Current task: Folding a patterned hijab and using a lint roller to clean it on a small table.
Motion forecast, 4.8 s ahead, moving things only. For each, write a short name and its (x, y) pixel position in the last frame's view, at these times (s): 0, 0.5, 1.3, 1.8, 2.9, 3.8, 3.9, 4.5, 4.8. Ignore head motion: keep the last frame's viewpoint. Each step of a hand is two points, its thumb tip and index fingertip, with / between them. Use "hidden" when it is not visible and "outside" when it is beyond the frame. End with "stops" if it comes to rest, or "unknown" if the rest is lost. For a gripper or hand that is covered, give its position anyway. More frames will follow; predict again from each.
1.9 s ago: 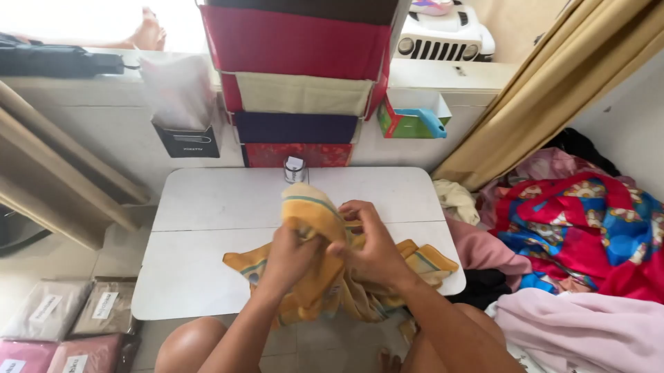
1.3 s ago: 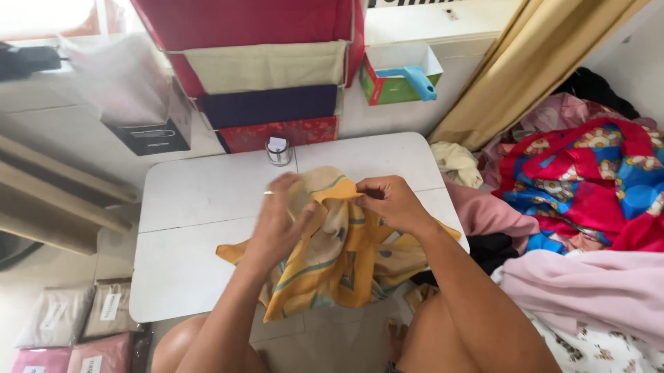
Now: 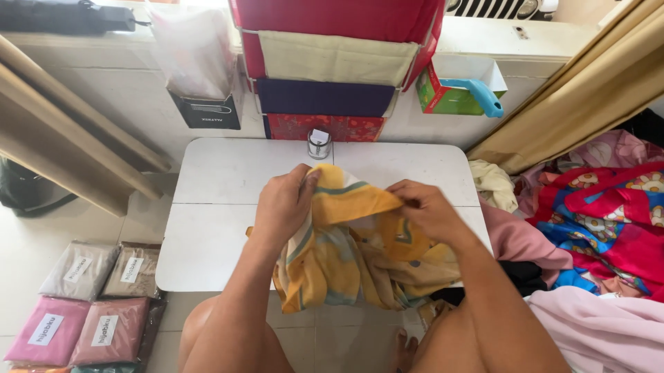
yellow and teal patterned hijab: (353, 243) (371, 238) (370, 221) (349, 204) (329, 239) (321, 228) (323, 215) (307, 225) (310, 230)
left hand: (316, 174)/(312, 184) (339, 224)/(331, 198) (330, 189)/(308, 170) (234, 166)/(245, 137) (317, 220)/(326, 192) (290, 214)/(288, 184) (354, 252)/(347, 192) (313, 202)/(314, 194) (313, 195)/(311, 199)
right hand: (397, 213)/(385, 205) (458, 163)/(456, 187) (461, 167)/(462, 187) (507, 157)/(504, 162) (352, 228)/(346, 215) (418, 208)/(415, 193) (386, 227)/(379, 215) (379, 235)/(382, 200) (357, 202)/(353, 192)

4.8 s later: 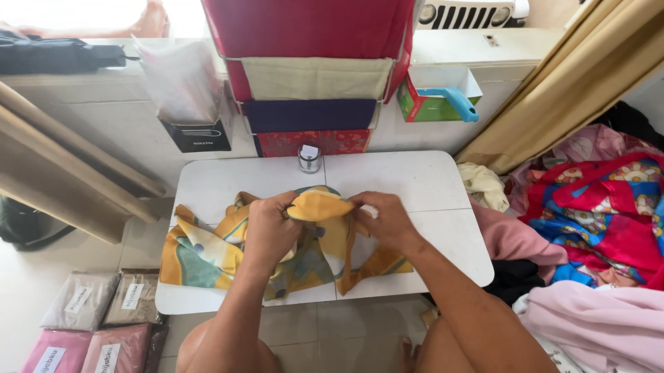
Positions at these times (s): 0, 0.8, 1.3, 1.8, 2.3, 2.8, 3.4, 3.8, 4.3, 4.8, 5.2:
yellow and teal patterned hijab: (306, 243) (313, 235) (310, 251) (321, 242) (326, 234) (310, 237) (314, 238) (288, 240) (286, 237) (276, 239) (275, 241)
left hand: (306, 209)/(305, 213) (283, 222)/(287, 205) (344, 223)/(347, 203) (299, 240)/(289, 243) (287, 234)/(272, 250) (250, 185)/(244, 180) (287, 190)/(292, 188) (343, 216)/(349, 212) (360, 233)/(362, 232) (330, 206)/(331, 204) (337, 207)/(340, 210)
right hand: (350, 213)/(346, 204) (419, 193)/(412, 184) (344, 266)/(342, 209) (426, 177)/(420, 174) (489, 157)/(483, 155) (412, 211)/(411, 192) (396, 190)/(408, 204) (381, 222)/(385, 219) (372, 210)/(379, 223) (380, 195)/(388, 216) (361, 209)/(362, 210)

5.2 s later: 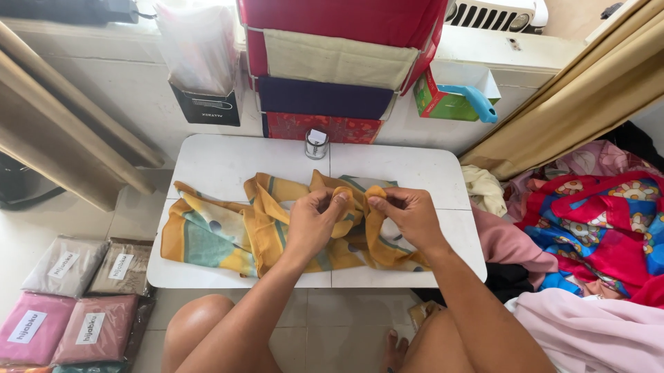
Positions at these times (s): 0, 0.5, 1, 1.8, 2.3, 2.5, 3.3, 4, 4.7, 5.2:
yellow and teal patterned hijab: (280, 225) (284, 227) (283, 227) (299, 235) (315, 241) (316, 242) (304, 239) (312, 233) (291, 231) (286, 229)
left hand: (346, 196)/(348, 200) (354, 204)/(354, 209) (344, 195)/(348, 218) (310, 175)/(310, 197) (329, 204)/(329, 213) (343, 210)/(339, 212) (283, 181)/(284, 181) (230, 175)/(236, 169) (69, 155)/(94, 158) (51, 161)/(78, 165)
right hand: (370, 200)/(371, 202) (359, 213)/(350, 214) (338, 236)/(339, 205) (319, 277)/(333, 269) (344, 217)/(345, 217) (348, 215)/(347, 215) (343, 225)/(339, 223) (433, 186)/(427, 174) (430, 209)/(422, 204) (413, 211)/(402, 189)

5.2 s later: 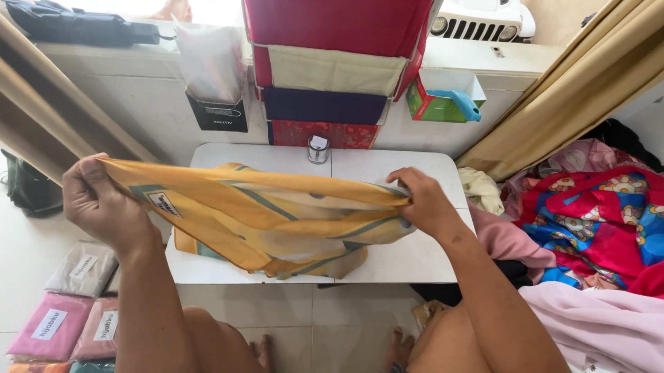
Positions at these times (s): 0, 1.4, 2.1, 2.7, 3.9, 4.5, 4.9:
yellow and teal patterned hijab: (285, 218) (295, 217) (293, 223) (300, 226) (355, 207) (355, 216) (331, 226)
left hand: (87, 159)/(107, 163) (369, 210)/(369, 205) (369, 232)/(355, 209) (347, 216)/(350, 206) (234, 187)/(239, 162) (263, 187)/(256, 162) (334, 225)/(342, 203)
right hand: (401, 202)/(389, 182) (358, 229)/(357, 199) (395, 181)/(392, 185) (437, 168)/(435, 168) (606, 153)/(590, 158) (605, 159)/(592, 160) (347, 248)/(356, 184)

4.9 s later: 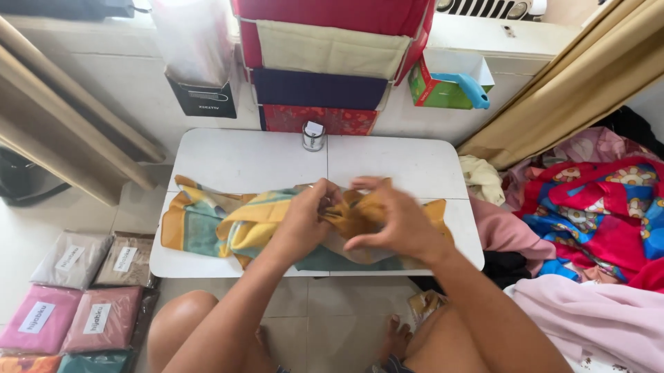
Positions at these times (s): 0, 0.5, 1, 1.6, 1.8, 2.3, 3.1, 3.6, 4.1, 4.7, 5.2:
yellow and teal patterned hijab: (327, 226) (320, 232) (339, 214) (360, 223) (365, 223) (358, 224) (359, 223) (353, 223) (340, 224) (327, 220) (323, 220)
left hand: (330, 224)/(339, 201) (315, 214)/(313, 196) (234, 160)/(235, 161) (263, 236)/(265, 221) (267, 215)/(258, 203) (281, 248)/(289, 240) (216, 204)/(225, 194) (277, 241)/(275, 236) (285, 211)/(288, 208) (283, 197)/(287, 195) (307, 201)/(302, 180)
right hand: (344, 251)/(354, 180) (361, 210)/(359, 203) (439, 170)/(440, 174) (458, 195)/(450, 183) (460, 195)/(456, 182) (451, 217)/(447, 204) (463, 210)/(464, 206) (447, 233)/(439, 205) (352, 165)/(349, 164) (338, 167)/(340, 169) (340, 178)/(343, 177)

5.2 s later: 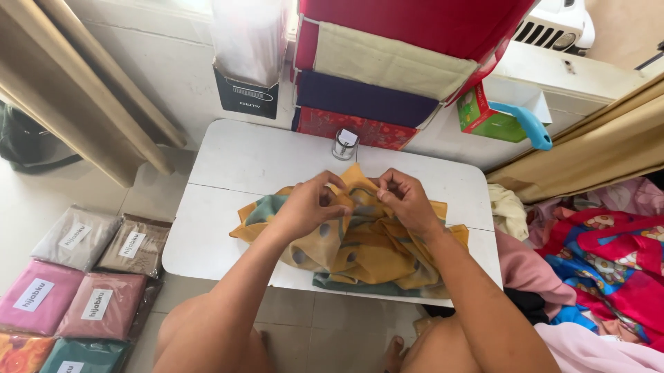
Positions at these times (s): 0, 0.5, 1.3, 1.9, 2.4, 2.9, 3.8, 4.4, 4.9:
yellow and teal patterned hijab: (358, 236) (364, 243) (364, 244) (361, 239) (387, 253) (383, 261) (375, 225) (379, 262) (373, 250)
left hand: (347, 215)/(342, 191) (361, 233)/(361, 175) (363, 212)/(361, 198) (334, 193)/(328, 187) (394, 258)/(387, 244) (403, 255)/(403, 249) (70, 140)/(62, 138) (233, 181)/(248, 179) (297, 184)/(288, 180)
right hand: (380, 193)/(383, 193) (388, 206)/(395, 207) (397, 211)/(403, 206) (397, 188)/(396, 176) (481, 193)/(443, 169) (407, 242)/(409, 226) outside (597, 199)/(586, 200) (512, 204)/(511, 199)

